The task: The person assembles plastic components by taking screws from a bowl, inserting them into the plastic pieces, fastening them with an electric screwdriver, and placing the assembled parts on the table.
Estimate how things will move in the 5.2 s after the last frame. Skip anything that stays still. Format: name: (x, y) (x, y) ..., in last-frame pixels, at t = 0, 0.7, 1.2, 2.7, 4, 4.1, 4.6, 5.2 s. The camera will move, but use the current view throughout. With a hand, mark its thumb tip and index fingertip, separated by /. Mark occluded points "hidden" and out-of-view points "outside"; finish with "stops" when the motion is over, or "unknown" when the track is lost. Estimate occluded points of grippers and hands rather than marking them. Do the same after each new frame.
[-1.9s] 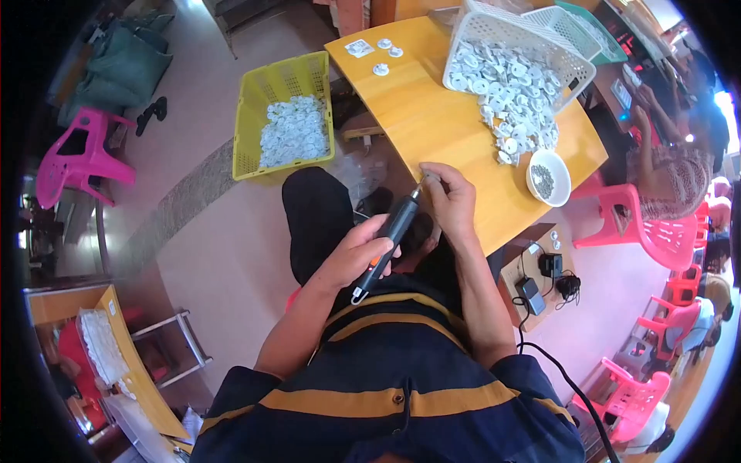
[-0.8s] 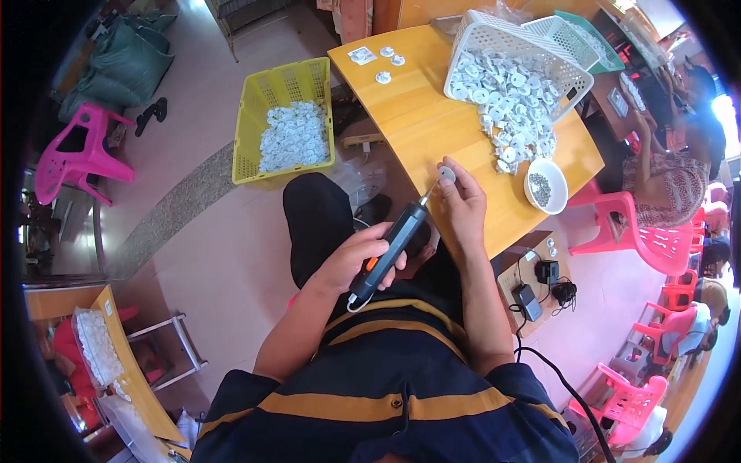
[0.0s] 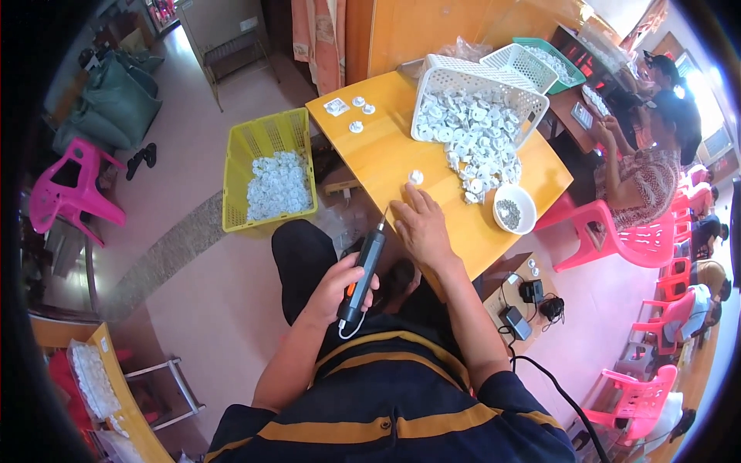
black electric screwdriver: (364, 272) (362, 275) (365, 277) (378, 284) stops
round white plastic piece: (416, 177) (403, 141) stops
left hand: (360, 269)/(374, 261) (363, 273)/(375, 264) (366, 277)/(376, 267) (376, 287)/(388, 269) stops
right hand: (400, 222)/(400, 207) (505, 207)/(508, 197) (499, 210)/(498, 209) (418, 220)/(416, 217) (430, 214)/(428, 202) (450, 206)/(455, 191) (452, 209)/(457, 199) (450, 204)/(457, 196)

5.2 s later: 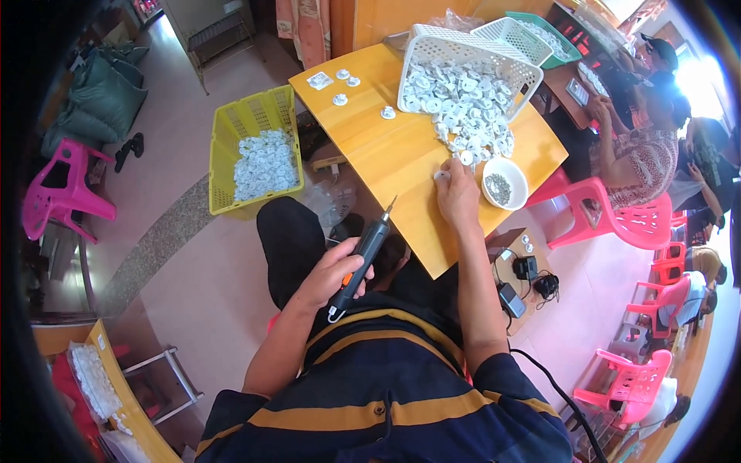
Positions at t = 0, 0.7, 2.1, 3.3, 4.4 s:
round white plastic piece: (440, 176) (428, 177) (405, 193) (404, 196) (399, 198)
right hand: (439, 176)/(446, 168) (427, 178)/(427, 167) (404, 191)/(396, 187) (403, 198)/(395, 193) (401, 203)/(392, 195)

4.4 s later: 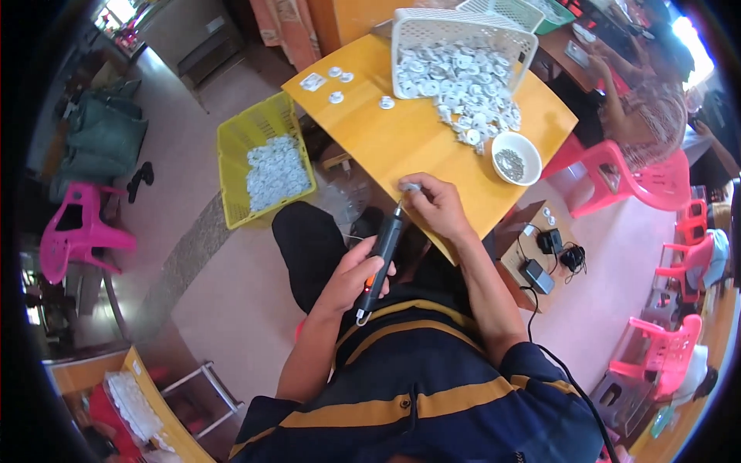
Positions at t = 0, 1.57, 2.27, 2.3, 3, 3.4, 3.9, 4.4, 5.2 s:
black electric screwdriver: (381, 262) (377, 263) (377, 266) (378, 266) (378, 264) (382, 265) (383, 264) (375, 260) (370, 251)
round white plastic piece: (410, 188) (409, 190) (408, 192) (408, 192) (408, 192) (408, 192) (407, 192) (414, 169) (418, 157)
left hand: (381, 260)/(391, 243) (376, 259)/(390, 245) (371, 255)/(388, 245) (371, 255)/(388, 245) (378, 258)/(391, 249) (384, 259)/(394, 247) (383, 258)/(395, 245) (369, 249)/(388, 241) (365, 243)/(376, 237)
right hand: (412, 192)/(402, 186) (414, 192)/(404, 187) (411, 193)/(402, 189) (412, 193)/(402, 190) (411, 193)/(401, 191) (411, 194)/(401, 190) (409, 194)/(400, 189) (418, 177)/(410, 160) (414, 174)/(411, 165)

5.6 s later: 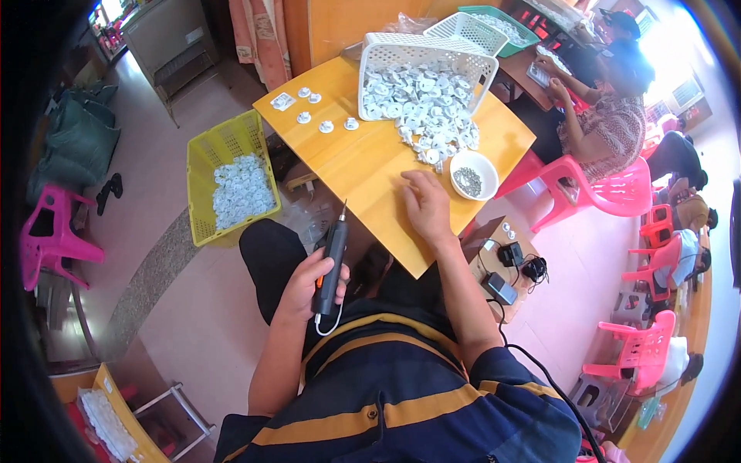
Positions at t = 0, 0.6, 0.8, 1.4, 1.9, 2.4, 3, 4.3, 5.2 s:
black electric screwdriver: (331, 264) (330, 266) (333, 266) (331, 265) (330, 265) (333, 266) (332, 265) (353, 283) (346, 275)
handful of white plastic pieces: hidden (421, 140) (421, 132) (425, 170) (427, 180) stops
left hand: (330, 259)/(341, 252) (330, 262)/(340, 253) (332, 261)/(342, 254) (331, 261)/(341, 252) (331, 262)/(341, 251) (333, 262)/(343, 253) (335, 262)/(343, 253) (356, 280)/(367, 263) (351, 272)/(358, 255)
right hand: (406, 188)/(406, 177) (407, 160)/(410, 141) (398, 144)/(407, 122) (406, 177)/(410, 155) (471, 174)/(473, 171) (459, 163)/(460, 161) (467, 153)/(471, 153) (391, 208)/(386, 202) (394, 186)/(397, 175)

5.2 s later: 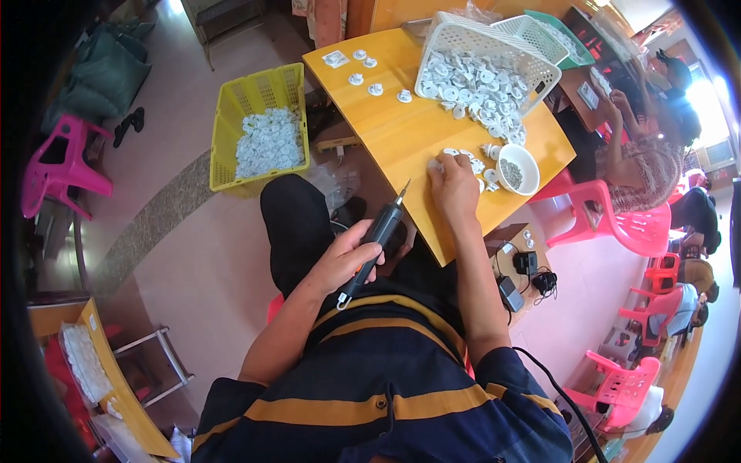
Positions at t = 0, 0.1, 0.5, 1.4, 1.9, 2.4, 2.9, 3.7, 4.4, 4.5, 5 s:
round white plastic piece: (434, 166) (433, 167) (439, 176) (421, 182) (420, 183) (419, 184) (418, 186) (415, 188) (415, 188) (416, 187) (429, 169)
left hand: (378, 247)/(387, 230) (378, 247)/(387, 230) (377, 247)/(388, 228) (379, 251)/(388, 227) (380, 250)/(389, 227) (379, 250)/(388, 229) (377, 252)/(389, 234) (376, 250)/(387, 238) (375, 249)/(387, 236) (374, 248)/(387, 235) (363, 237)/(384, 227)
right hand: (436, 168)/(440, 158) (434, 170)/(437, 161) (439, 173)/(435, 160) (420, 179)/(418, 174) (416, 183)/(414, 176) (416, 184)/(413, 178) (414, 188)/(411, 180) (413, 189)/(409, 183) (413, 190)/(408, 183) (412, 190)/(408, 182) (428, 172)/(427, 159)

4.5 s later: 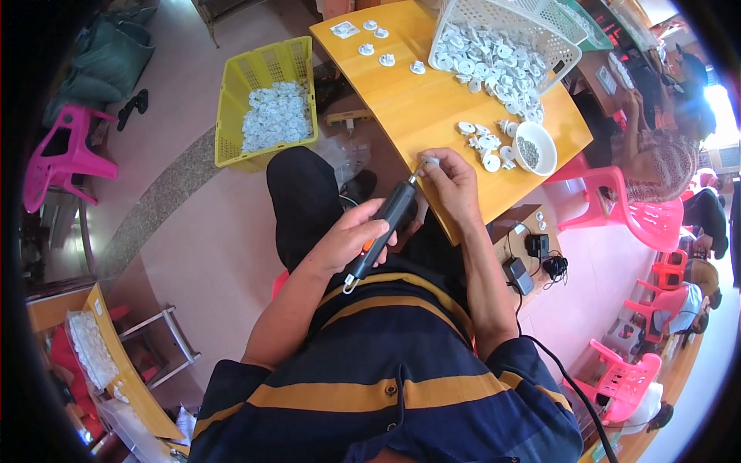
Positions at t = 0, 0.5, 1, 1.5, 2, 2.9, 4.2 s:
black electric screwdriver: (383, 230) (377, 223) (374, 218) (376, 218) (375, 218) (373, 220) (385, 230)
round white plastic piece: (431, 161) (445, 142) (433, 141) (392, 66) stops
left hand: (385, 224)/(399, 211) (373, 212)/(396, 202) (370, 208)/(389, 196) (372, 210)/(391, 198) (371, 209)/(390, 198) (371, 212)/(390, 200) (386, 230)/(400, 208)
right hand: (426, 164)/(422, 156) (443, 147)/(443, 133) (444, 152)/(438, 147) (453, 154)/(446, 128) (524, 145)/(528, 145) (530, 137)/(530, 139) (439, 156)/(435, 149)

